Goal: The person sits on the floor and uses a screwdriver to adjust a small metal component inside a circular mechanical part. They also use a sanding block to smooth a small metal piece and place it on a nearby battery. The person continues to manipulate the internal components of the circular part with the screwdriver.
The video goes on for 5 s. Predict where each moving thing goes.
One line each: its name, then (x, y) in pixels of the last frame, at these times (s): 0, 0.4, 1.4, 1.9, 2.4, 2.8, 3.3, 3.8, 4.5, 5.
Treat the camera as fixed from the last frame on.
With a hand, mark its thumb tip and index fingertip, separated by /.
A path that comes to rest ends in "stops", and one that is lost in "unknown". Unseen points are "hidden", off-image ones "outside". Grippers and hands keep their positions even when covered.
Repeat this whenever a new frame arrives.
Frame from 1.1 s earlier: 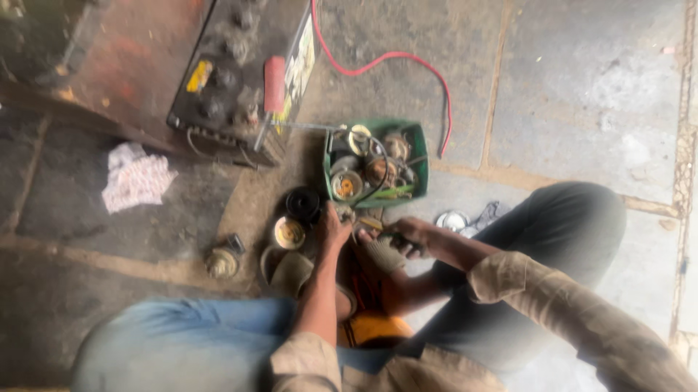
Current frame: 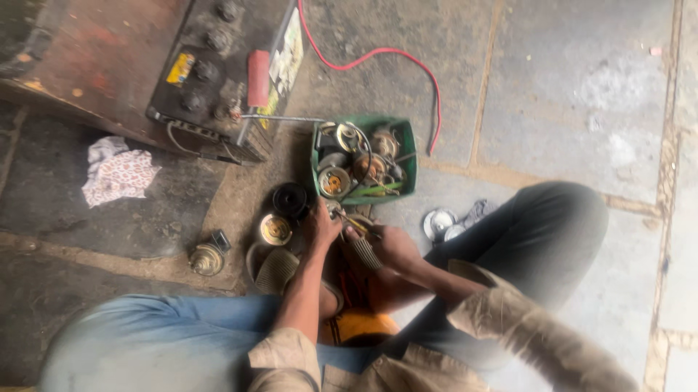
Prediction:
circular metal mechanical part: (334, 210) (331, 207) (333, 216) (333, 213) (331, 215) (332, 216) (332, 217) (329, 218) (303, 205) (297, 187)
yellow and green screwdriver: (363, 226) (360, 221) (365, 240) (361, 232) (354, 234) (350, 233) (356, 227) (355, 230) (321, 251) (327, 224)
left hand: (348, 206)/(327, 188) (348, 206)/(325, 189) (349, 211)/(330, 193) (347, 213)/(328, 197) (349, 212)/(326, 193) (351, 211)/(326, 187) (346, 217)/(326, 197) (346, 217)/(328, 194) (325, 197)/(297, 185) (314, 176)/(280, 157)
right hand: (378, 252)/(377, 234) (380, 242)/(370, 219) (369, 244)/(367, 253) (380, 251)/(368, 228) (368, 250)/(358, 230) (358, 248)/(354, 232) (363, 238)/(370, 239) (363, 229)/(367, 240) (326, 269)/(331, 235) (325, 247)/(336, 230)

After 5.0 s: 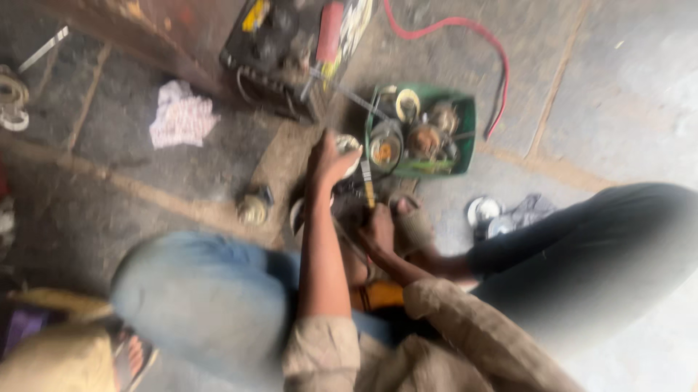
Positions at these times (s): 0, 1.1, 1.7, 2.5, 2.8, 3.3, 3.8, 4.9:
circular metal mechanical part: (347, 154) (346, 196) (377, 228) (378, 227) (337, 203) (339, 202) (366, 202) (367, 205)
yellow and green screwdriver: (370, 195) (425, 166) (394, 179) (371, 154) (333, 172) (344, 118) hidden (400, 212)
left hand: (366, 144)/(334, 121) (360, 173)/(326, 168) (383, 193)/(374, 199) (381, 186)/(364, 192) (312, 181)/(313, 192) (310, 174)/(305, 175) (338, 168)/(339, 171) (338, 167)/(337, 168)
right hand: (365, 217)/(377, 203) (388, 178)/(411, 191) (368, 191)/(384, 184) (376, 175)/(381, 169) (326, 187)/(332, 174) (324, 139)/(339, 126) (322, 192)/(333, 179) (349, 176)/(357, 176)

